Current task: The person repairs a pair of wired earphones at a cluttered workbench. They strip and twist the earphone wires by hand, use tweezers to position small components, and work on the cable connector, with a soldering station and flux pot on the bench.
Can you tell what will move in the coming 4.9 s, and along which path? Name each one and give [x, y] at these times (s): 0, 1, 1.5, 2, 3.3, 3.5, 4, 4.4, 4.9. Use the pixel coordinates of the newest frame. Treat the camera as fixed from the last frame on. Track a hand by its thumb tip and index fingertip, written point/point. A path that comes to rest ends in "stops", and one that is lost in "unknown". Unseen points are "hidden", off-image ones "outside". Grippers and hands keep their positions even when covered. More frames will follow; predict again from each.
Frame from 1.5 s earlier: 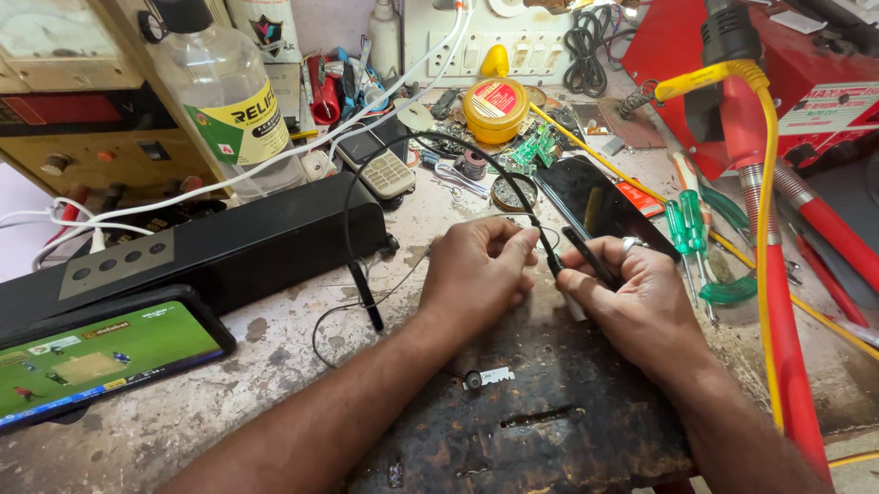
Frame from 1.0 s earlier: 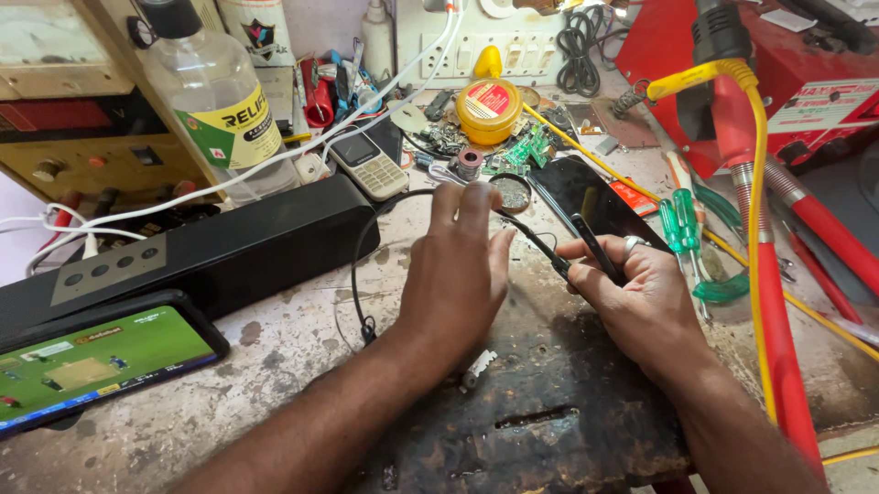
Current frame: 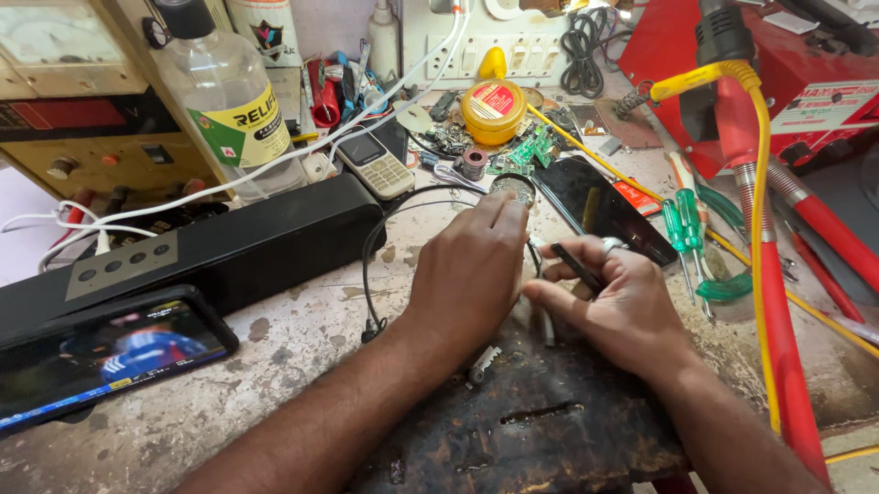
black neckband earphones: [534, 258] [445, 220] [541, 283] [520, 236] [512, 223] stops
black metal tweezers: [577, 268] [578, 273] [653, 235] [626, 225] [584, 195] [584, 198] [583, 197] [582, 188] [579, 186]
left hand: [512, 240]/[515, 210] [520, 264]/[534, 238] [519, 276]/[525, 268] [481, 241]/[487, 243] [498, 234]/[490, 229] stops
right hand: [543, 281]/[544, 257] [548, 285]/[547, 264] [638, 214]/[609, 238] [576, 236]/[574, 212] [548, 221]/[539, 208] [546, 222]/[534, 211] [545, 222]/[535, 214] [542, 218]/[535, 205] [542, 217]/[537, 205]

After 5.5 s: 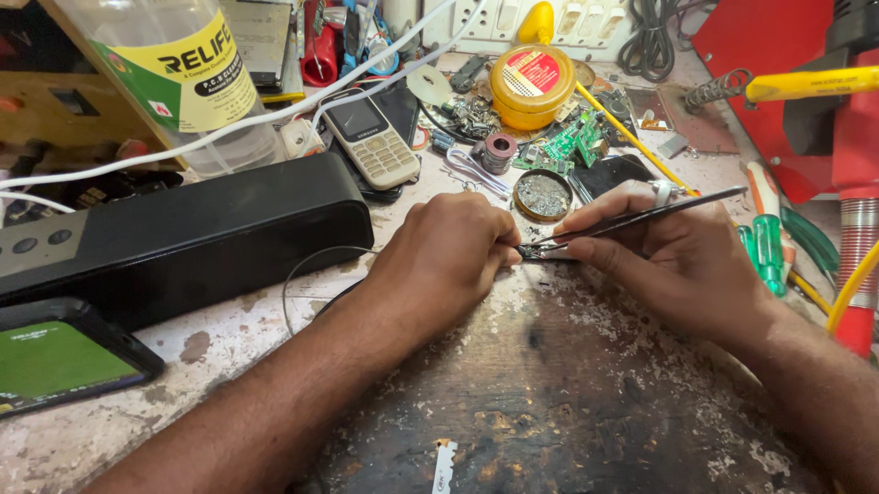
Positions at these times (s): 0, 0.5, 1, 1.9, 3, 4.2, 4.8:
black neckband earphones: [536, 252] [537, 252] [537, 250] [540, 247] [543, 245] [538, 228] [540, 227]
black metal tweezers: [643, 215] [644, 238] [637, 233] [643, 221] [649, 250] [641, 278] [637, 275]
left hand: [515, 255]/[508, 248] [512, 252]/[507, 251] [517, 253]/[510, 244] [519, 259]/[514, 244] [522, 247]/[518, 240] [516, 230]/[510, 235] [516, 231]/[510, 232]
right hand: [581, 255]/[572, 231] [584, 263]/[574, 242] [581, 258]/[569, 242] [588, 249]/[573, 232] [576, 263]/[585, 247] [566, 272]/[588, 250] [568, 273]/[583, 248]

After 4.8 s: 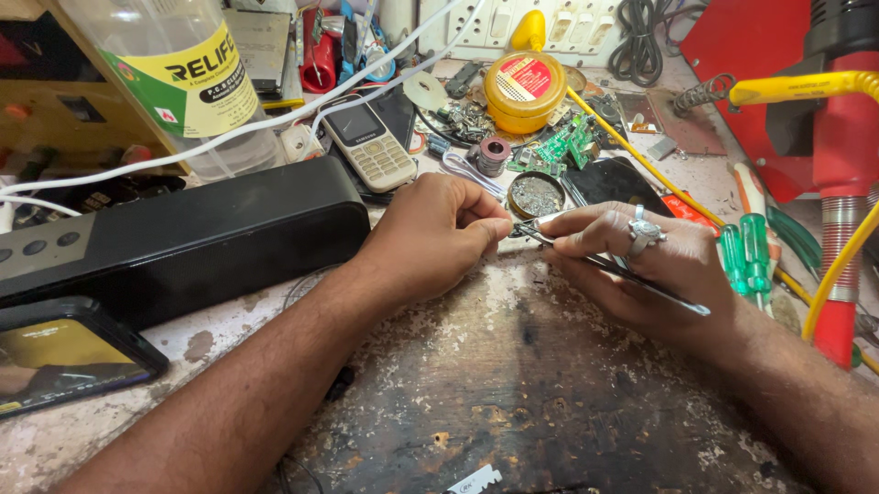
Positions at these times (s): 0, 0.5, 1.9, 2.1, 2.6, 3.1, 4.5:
black metal tweezers: [618, 272] [633, 249] [633, 251] [636, 239] [648, 245] [656, 223] [642, 238]
left hand: [503, 230]/[498, 232] [504, 236]/[503, 229] [506, 242]/[503, 233] [507, 244]/[507, 231] [509, 247]/[506, 232] stops
right hand: [553, 270]/[566, 246] [561, 263]/[573, 244] [571, 264]/[575, 247] [577, 256]/[584, 239] [584, 250]/[587, 242] [588, 242]/[597, 214] [578, 261]/[582, 242]

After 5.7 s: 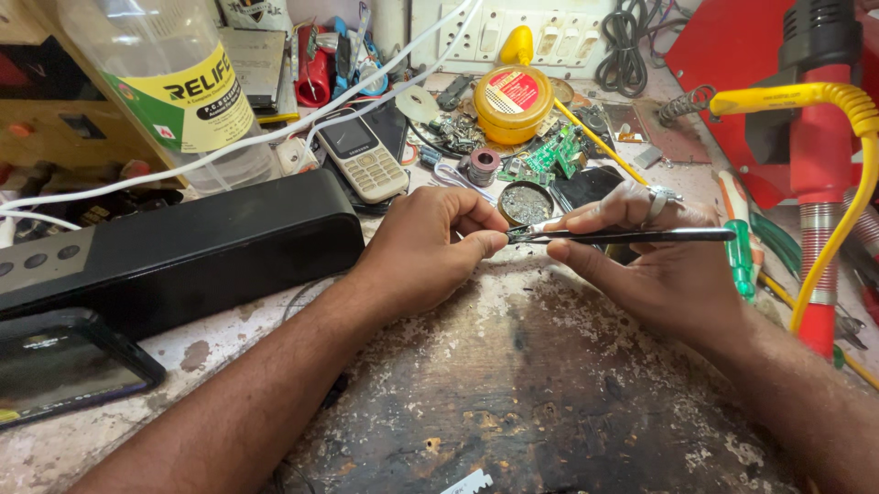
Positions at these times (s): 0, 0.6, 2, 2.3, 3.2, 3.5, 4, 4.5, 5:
black neckband earphones: [525, 233] [524, 237] [531, 224] [523, 227] [497, 243] [496, 246] [516, 233] [522, 228] [532, 241]
black metal tweezers: [629, 236] [626, 224] [671, 204] [573, 247] [543, 246] [533, 246] [571, 244] [583, 236] [598, 224]
left hand: [499, 243]/[496, 236] [502, 248]/[499, 238] [497, 236]/[490, 240] [501, 232]/[497, 233] [505, 244]/[506, 224] [511, 251]/[507, 234] [506, 241]/[502, 231] [508, 244]/[513, 221] [515, 250]/[526, 233]
right hand: [561, 256]/[575, 236] [563, 242]/[573, 227] [600, 236]/[602, 225] [538, 251]/[543, 226] [530, 251]/[535, 230] [531, 253]/[544, 236] [527, 247]/[532, 224] [545, 238]/[553, 221] [551, 244]/[542, 236]

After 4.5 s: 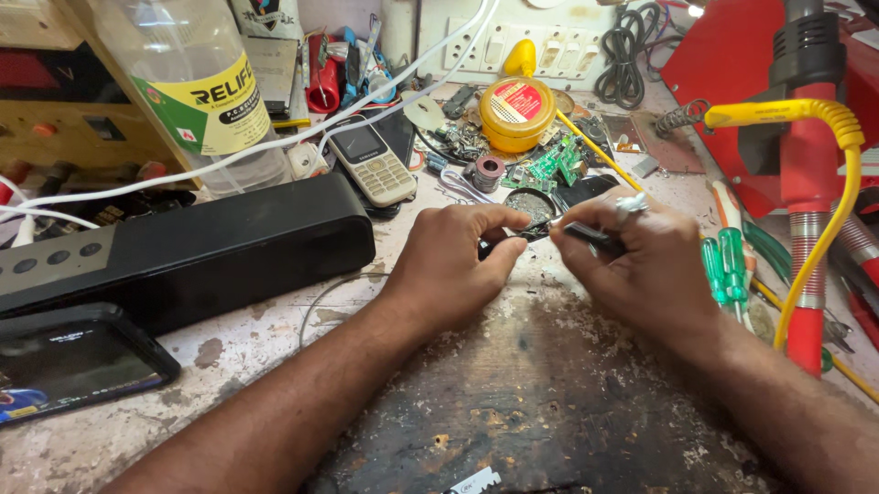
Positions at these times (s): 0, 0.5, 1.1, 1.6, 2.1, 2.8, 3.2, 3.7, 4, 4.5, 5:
black neckband earphones: [533, 231] [542, 243] [545, 295] [542, 302] [540, 311] [524, 268] [518, 263] [523, 268] [525, 269] [532, 275] [537, 272]
black metal tweezers: [593, 237] [607, 226] [717, 195] [643, 200] [553, 261] [514, 239] stops
left hand: [520, 245]/[524, 224] [527, 251]/[537, 235] [513, 287]/[514, 283] [495, 294]/[512, 289] [501, 306]/[503, 294] [503, 272]/[507, 267] [506, 270]/[509, 266] [512, 270]/[515, 266] [517, 272]/[519, 266] [526, 277]/[527, 272] [526, 278]/[529, 270]
right hand: [555, 239]/[563, 223] [560, 246]/[551, 238] [711, 165]/[627, 207] [585, 243]/[573, 232] [553, 294]/[565, 263] [539, 291]/[539, 266] [532, 276]/[526, 257] [531, 280]/[537, 270] [529, 279]/[541, 272] [535, 271]/[551, 262] [540, 271]/[553, 265]

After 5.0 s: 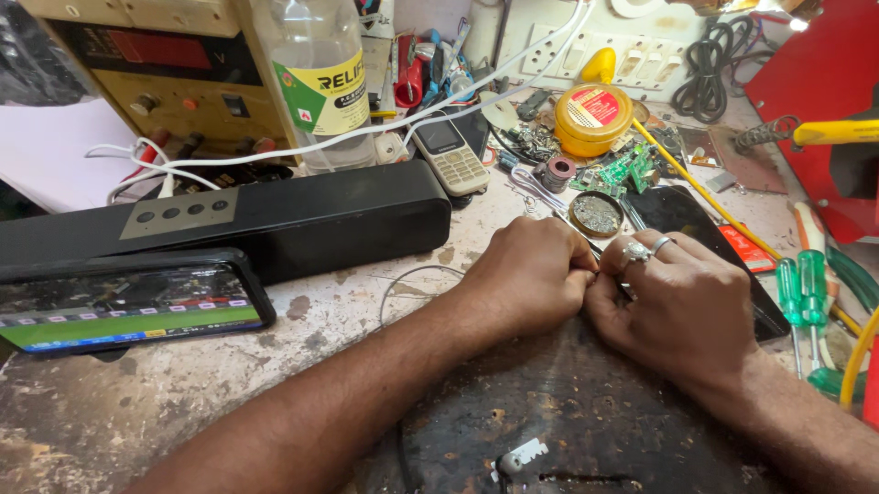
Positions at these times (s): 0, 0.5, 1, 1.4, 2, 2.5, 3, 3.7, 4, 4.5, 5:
left hand: [584, 279]/[587, 272] [583, 277]/[581, 275] [584, 279]/[587, 274] [579, 280]/[584, 274] [571, 285]/[579, 270] [577, 282]/[582, 275] [577, 285]/[582, 272] [577, 266]/[572, 261] [584, 260]/[578, 256] [589, 257]/[586, 257] [589, 260]/[585, 263]
right hand: [601, 273]/[615, 268] [597, 275]/[610, 273] [599, 271]/[614, 261] [598, 274]/[610, 267] [602, 282]/[610, 273] [602, 276]/[618, 268] [615, 283]/[620, 269] stops

